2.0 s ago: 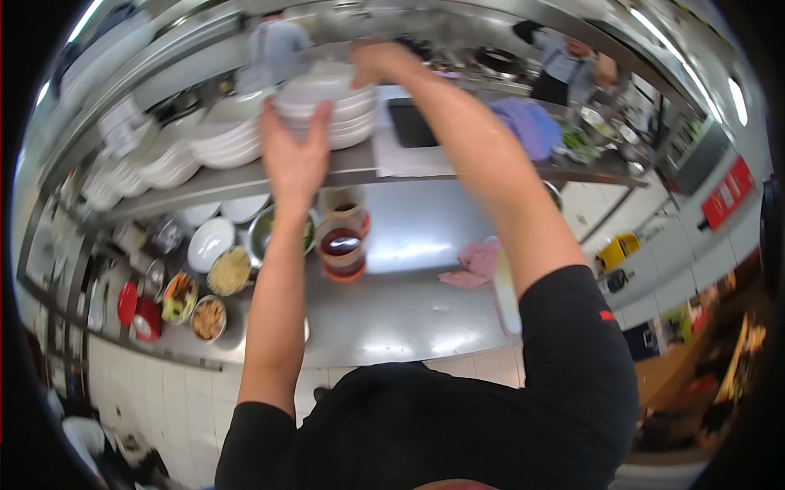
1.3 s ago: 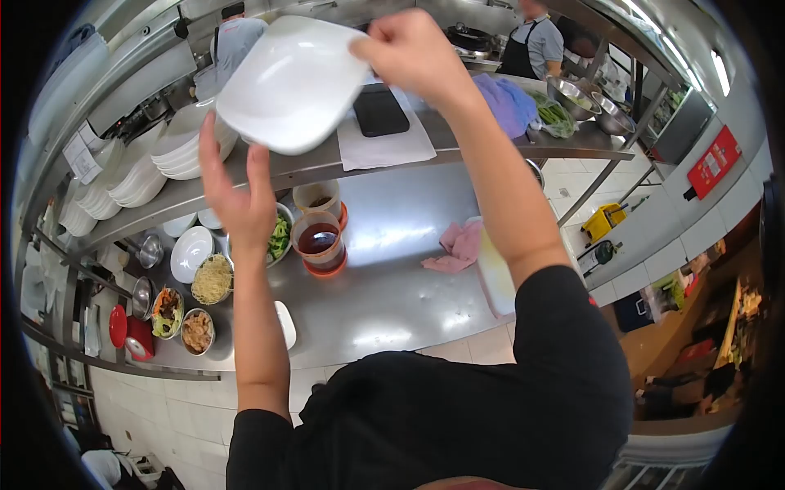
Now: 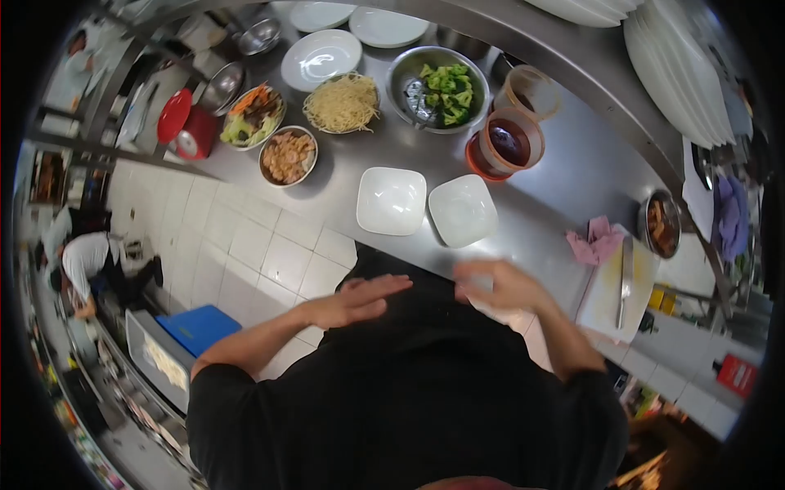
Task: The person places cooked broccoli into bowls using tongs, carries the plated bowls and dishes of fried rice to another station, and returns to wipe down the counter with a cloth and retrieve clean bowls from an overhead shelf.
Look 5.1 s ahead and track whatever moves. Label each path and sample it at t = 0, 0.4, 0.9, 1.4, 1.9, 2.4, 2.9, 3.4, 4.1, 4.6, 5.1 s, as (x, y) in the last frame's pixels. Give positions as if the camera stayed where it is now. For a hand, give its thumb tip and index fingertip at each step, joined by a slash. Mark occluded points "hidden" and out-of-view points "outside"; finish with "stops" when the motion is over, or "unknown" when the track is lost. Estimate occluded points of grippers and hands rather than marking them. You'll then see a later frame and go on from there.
steel mixing bowl of broccoli: (437, 89) (439, 88) (428, 85) (408, 129) (423, 118) stops
metal tongs: (417, 110) (417, 110) (417, 110) (445, 163) (457, 205) (456, 143) (415, 219) (441, 158) (438, 146) (428, 203) (461, 130)
left hand: (389, 306)/(405, 282) (364, 193)/(361, 168) (367, 190)/(370, 180) (368, 189)/(366, 180) (386, 134)/(382, 138) (370, 172)/(366, 166) (365, 204)/(363, 186) (360, 207)/(359, 185) (359, 211)/(361, 193) stops
right hand: (460, 278)/(457, 265) (417, 114)/(443, 99) (425, 127)/(442, 139) (441, 187)/(458, 191) (463, 221)/(477, 227) (466, 173)/(484, 174) (431, 235)/(447, 230) (449, 178)/(465, 177) (449, 168)/(464, 166) (441, 230)/(455, 221) (465, 153)/(482, 156)

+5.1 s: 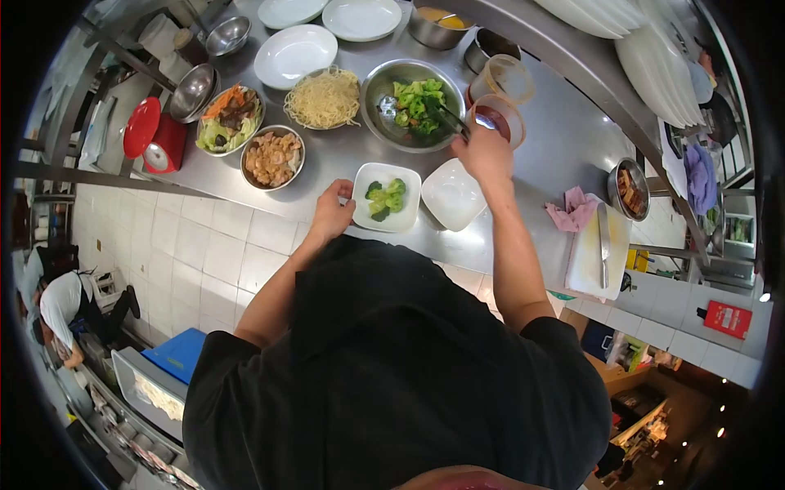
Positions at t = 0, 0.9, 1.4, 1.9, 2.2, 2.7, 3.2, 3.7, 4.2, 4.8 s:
metal tongs: (451, 119) (448, 121) (418, 197) (457, 137) (446, 134) (407, 204) (395, 192) (412, 207) (425, 218) (415, 219)
right hand: (461, 140)/(475, 142) (457, 138)/(471, 134) (439, 203)/(435, 217) (463, 155)/(476, 158) (456, 152)/(470, 155) (415, 219)/(426, 202) (411, 210)/(418, 194) (426, 229)/(432, 213) (439, 243)/(449, 227) (426, 242)/(437, 226)

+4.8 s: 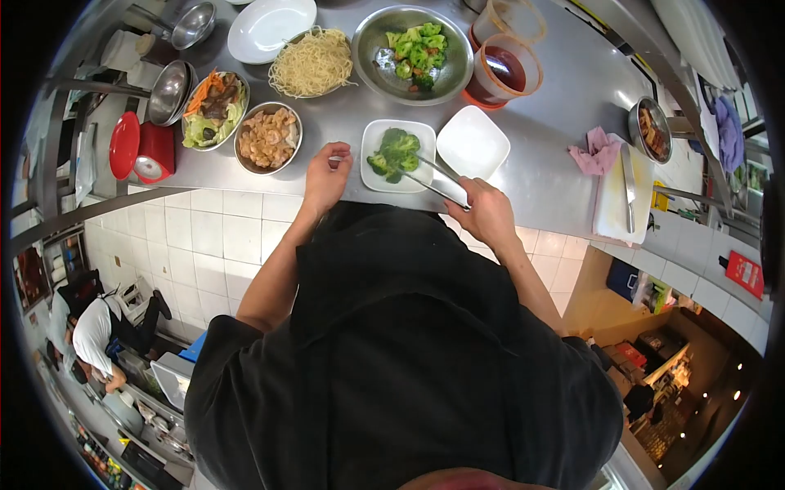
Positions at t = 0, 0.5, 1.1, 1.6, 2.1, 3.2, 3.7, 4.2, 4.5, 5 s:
metal tongs: (434, 179) (438, 169) (458, 177) (439, 172) (461, 184) (655, 233) (665, 251) (669, 250) (669, 247) (666, 240)
steel cleaver: (628, 184) (628, 184) (628, 184) (628, 184) (628, 184) (640, 194) (662, 213) (665, 216) (662, 216) (652, 226)
broccoli floret: hidden hidden hidden (427, 137) (453, 128) (671, 206) (683, 225) (684, 230) (682, 231) (676, 229)
left hand: (349, 158)/(348, 149) (354, 150)/(355, 142) (387, 155)/(385, 149) (387, 179)/(387, 173) (456, 190)/(466, 184) (658, 232)/(654, 233) (671, 244)/(668, 245) (674, 246)/(670, 246) (673, 244)/(669, 245) (668, 240)/(664, 241)
right hand: (449, 203)/(459, 184) (450, 192)/(453, 191) (471, 198)/(475, 200) (443, 193)/(448, 201) (465, 215)/(465, 206) (641, 228)/(643, 227) (663, 250)/(665, 253) (663, 250)/(666, 252) (660, 249)/(662, 251) (651, 248)/(648, 250)

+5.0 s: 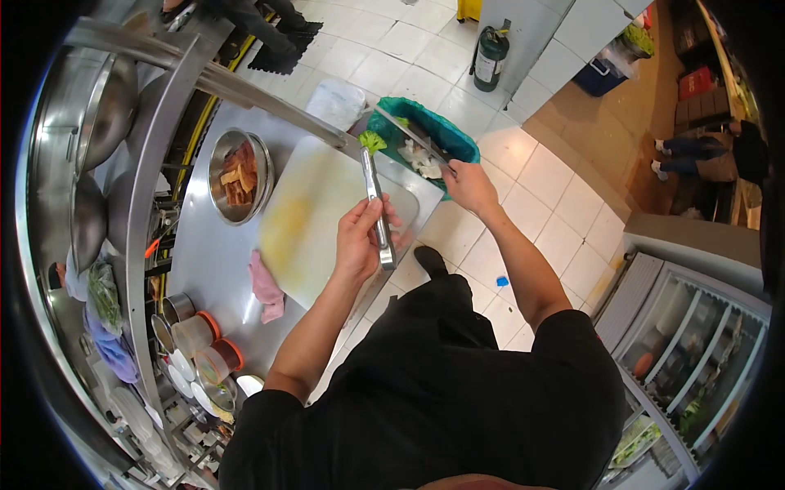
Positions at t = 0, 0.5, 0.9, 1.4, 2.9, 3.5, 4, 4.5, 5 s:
metal tongs: (377, 206) (296, 298) (269, 413) (274, 438) (222, 404) (256, 431) (233, 422) (228, 410) (207, 400)
steel cleaver: (415, 137) (363, 197) (299, 254) (311, 257) stops
broccoli floret: (372, 142) (263, 250) (240, 411) (249, 433) hidden hidden hidden hidden hidden
left hand: (375, 201)/(387, 200) (292, 301)/(304, 291) (262, 415)/(264, 407) (268, 439)/(272, 433) (263, 431)/(265, 429) (267, 432)/(270, 429) (268, 425)/(269, 422) (257, 415)/(263, 410) (261, 409)/(261, 408)
right hand: (443, 172)/(450, 175) (394, 221)/(401, 206) (308, 283)/(311, 270) (278, 431)/(279, 424) (229, 409)/(226, 404) (258, 435)/(265, 432) (240, 428)/(240, 419) (234, 416)/(233, 408) (211, 402)/(209, 395)

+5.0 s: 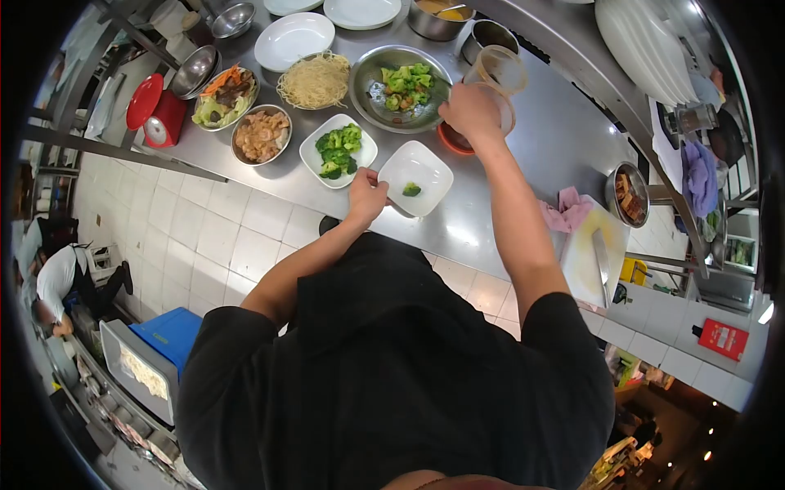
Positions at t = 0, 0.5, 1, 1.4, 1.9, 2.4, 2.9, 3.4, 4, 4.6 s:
metal tongs: (439, 94) (426, 194) (436, 84) (452, 161) (439, 104) (436, 199) (430, 104) (441, 184) (424, 188) (412, 98)
left hand: (386, 182)/(379, 178) (374, 187)/(370, 184) stops
right hand: (449, 109)/(458, 106) (445, 198)/(434, 212) (433, 100)/(447, 100) (461, 179)/(468, 191) (439, 123)/(451, 121) (440, 189)/(435, 201) (433, 126)/(449, 131) (441, 205)/(450, 207) (430, 206)/(441, 206) (420, 114)/(435, 115)

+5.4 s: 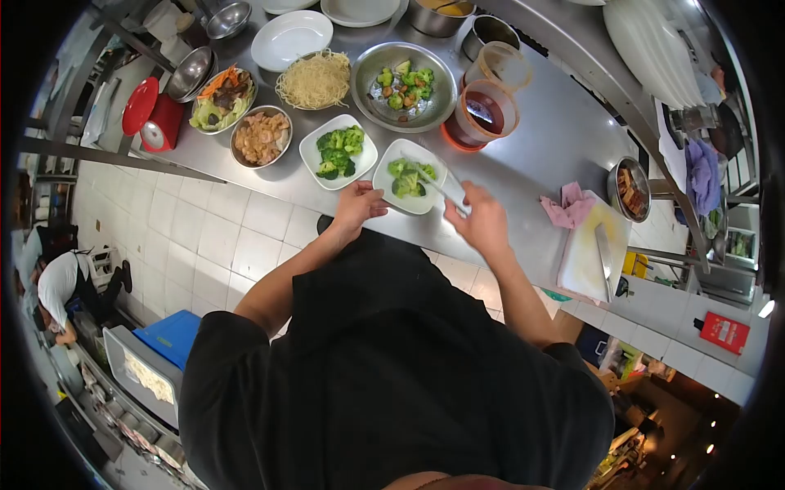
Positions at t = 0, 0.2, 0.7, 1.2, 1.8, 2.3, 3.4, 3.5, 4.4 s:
metal tongs: (444, 192) (419, 115) (418, 113) (409, 118) (415, 109) (442, 187) (435, 109) (434, 137) (436, 112)
right hand: (446, 201)/(460, 188) (428, 139)/(442, 132) (426, 133)/(441, 131) (420, 136)/(433, 133) (424, 124)/(439, 123) (450, 207)/(463, 191) (446, 124)/(454, 128) (458, 159)/(457, 171) (449, 139)/(457, 155)

